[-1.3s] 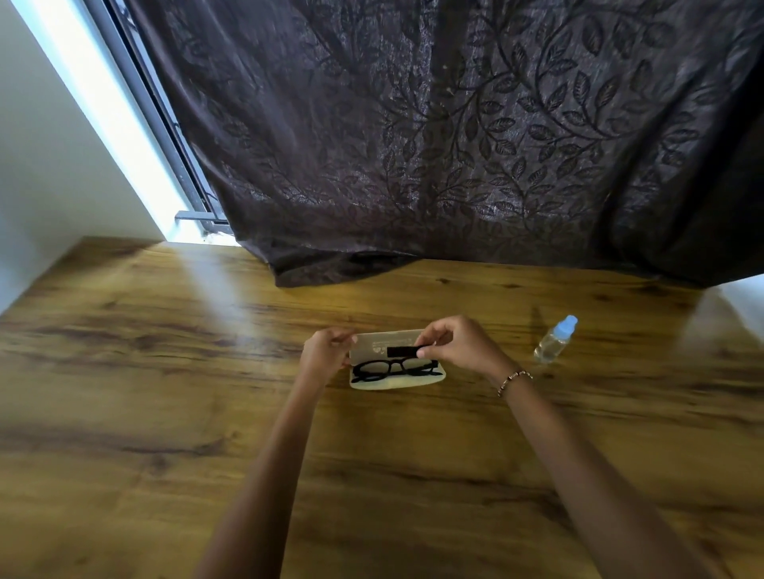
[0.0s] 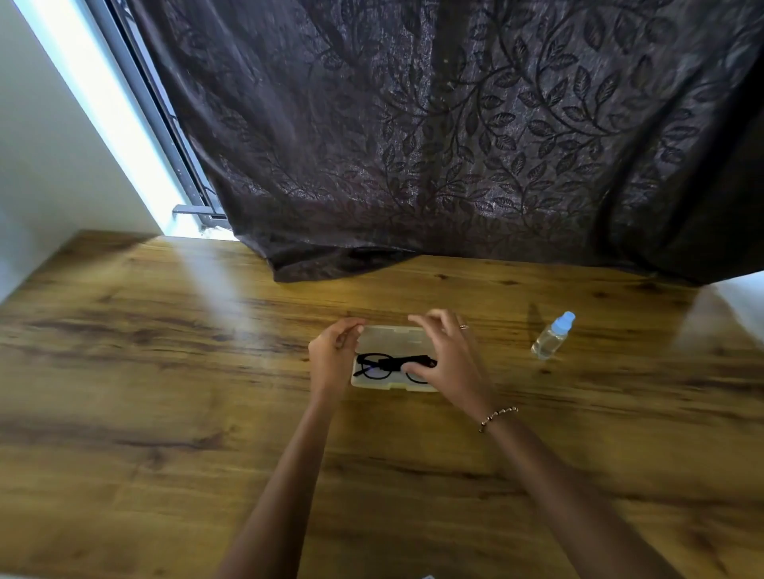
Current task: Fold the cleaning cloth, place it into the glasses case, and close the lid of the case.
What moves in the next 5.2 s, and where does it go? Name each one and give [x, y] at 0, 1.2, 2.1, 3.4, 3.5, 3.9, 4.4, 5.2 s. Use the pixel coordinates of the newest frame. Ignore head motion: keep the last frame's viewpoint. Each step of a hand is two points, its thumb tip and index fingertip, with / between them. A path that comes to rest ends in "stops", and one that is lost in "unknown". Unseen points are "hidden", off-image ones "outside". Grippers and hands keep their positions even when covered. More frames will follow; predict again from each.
translucent plastic glasses case: [395, 357] [391, 372] [407, 314] [409, 284] [410, 285] [411, 283] [415, 282] [418, 281]
left hand: [358, 328]/[363, 321] [347, 372]/[358, 358] [359, 309]/[376, 301] [392, 273]/[392, 275] [393, 271]/[389, 276] [395, 271]/[386, 276] [399, 272]/[389, 281] [407, 278]/[396, 284]
right hand: [399, 366]/[411, 315] [407, 385]/[405, 345] [412, 334]/[421, 299] [439, 280]/[438, 274] [439, 281]/[438, 274] [438, 281]/[437, 274] stops

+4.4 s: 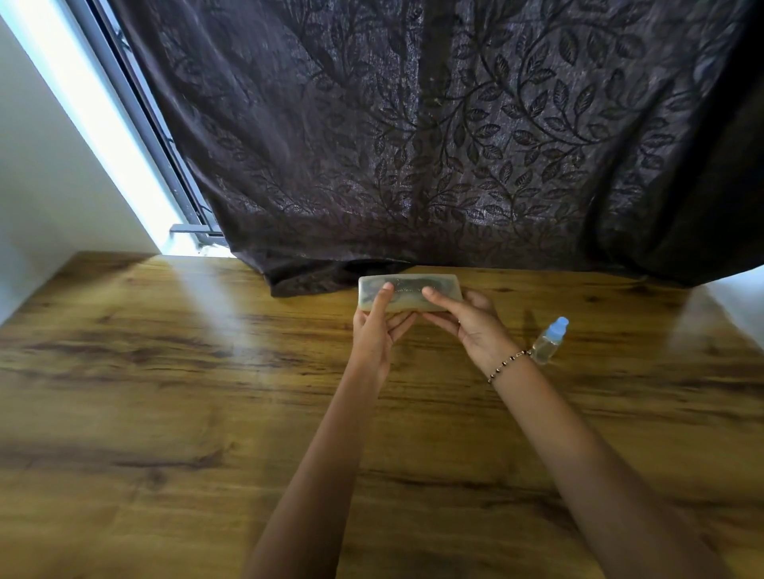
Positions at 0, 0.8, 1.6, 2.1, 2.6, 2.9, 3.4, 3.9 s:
translucent plastic glasses case: [409, 293] [413, 291] [418, 297] [426, 299] [412, 320] [416, 315] [442, 313] [446, 327]
left hand: [394, 284]/[384, 292] [402, 289]/[392, 295] [410, 295]/[398, 298] [422, 310]/[413, 306] [426, 296]/[405, 299] [422, 292]/[407, 300] [412, 314]/[409, 312] [419, 319]/[407, 320]
right hand: [424, 290]/[431, 287] [427, 289]/[430, 287] [420, 298]/[428, 295] [426, 296]/[429, 288] [411, 310]/[415, 303] [415, 305]/[422, 303] [465, 308]/[472, 307] [476, 325]/[488, 323]

